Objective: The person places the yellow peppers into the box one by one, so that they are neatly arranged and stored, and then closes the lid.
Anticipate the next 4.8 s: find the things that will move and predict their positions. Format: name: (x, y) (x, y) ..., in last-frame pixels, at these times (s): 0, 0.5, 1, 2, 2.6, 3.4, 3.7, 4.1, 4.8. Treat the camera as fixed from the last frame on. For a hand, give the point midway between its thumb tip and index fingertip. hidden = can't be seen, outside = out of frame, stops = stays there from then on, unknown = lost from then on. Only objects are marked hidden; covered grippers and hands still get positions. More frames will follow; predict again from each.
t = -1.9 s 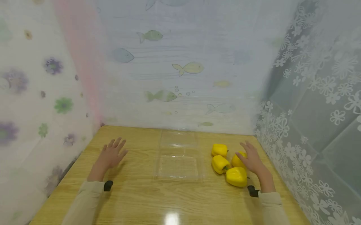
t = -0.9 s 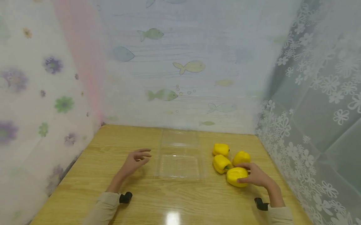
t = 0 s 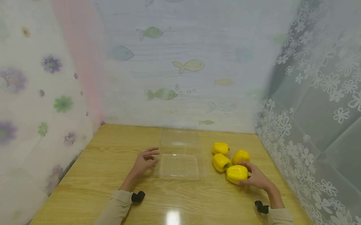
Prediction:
yellow bell pepper: (237, 174) (236, 174) (236, 174) (237, 176) (238, 176) (234, 175) (233, 174) (231, 174) (226, 172)
right hand: (235, 172) (234, 172) (234, 172) (235, 173) (236, 173) (233, 172) (232, 171) (231, 170) (226, 169)

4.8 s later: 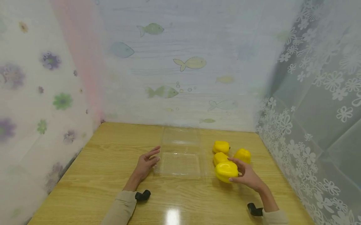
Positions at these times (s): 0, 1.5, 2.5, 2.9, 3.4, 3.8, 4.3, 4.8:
yellow bell pepper: (227, 171) (213, 172) (207, 169) (204, 167) (197, 165) (188, 163) (183, 162) (179, 161)
right hand: (226, 168) (213, 169) (208, 167) (205, 165) (198, 163) (188, 160) (184, 159) (180, 157)

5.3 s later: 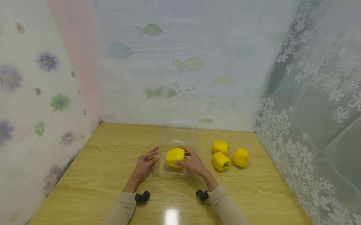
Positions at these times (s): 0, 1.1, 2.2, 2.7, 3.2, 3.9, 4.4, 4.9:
yellow bell pepper: (175, 157) (170, 154) stops
right hand: (175, 154) (171, 150) (172, 149) (172, 149) (174, 149) (186, 147) (203, 150) (218, 151)

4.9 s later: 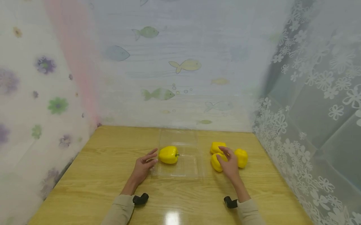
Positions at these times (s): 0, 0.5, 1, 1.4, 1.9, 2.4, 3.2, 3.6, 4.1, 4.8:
right hand: (216, 151) (220, 154) (219, 158) (217, 158) (217, 158) (217, 159) (217, 159) (217, 161) (217, 161) (216, 158)

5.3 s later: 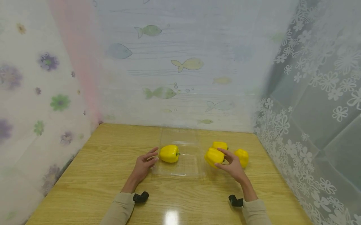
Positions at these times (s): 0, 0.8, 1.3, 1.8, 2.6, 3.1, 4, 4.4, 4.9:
yellow bell pepper: (214, 157) (205, 157) (199, 156) (195, 157) (190, 155) stops
right hand: (215, 156) (205, 155) (200, 155) (195, 155) (190, 152) (188, 152) stops

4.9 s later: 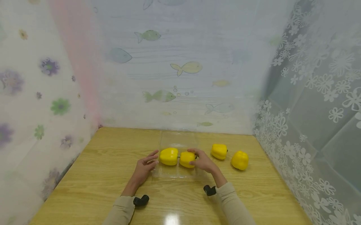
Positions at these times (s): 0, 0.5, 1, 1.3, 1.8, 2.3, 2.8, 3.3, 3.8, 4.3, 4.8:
right hand: (187, 156) (187, 156) (187, 155) (187, 155) (189, 152) (200, 147) (210, 147) (218, 144) (220, 145) (215, 147) (214, 147)

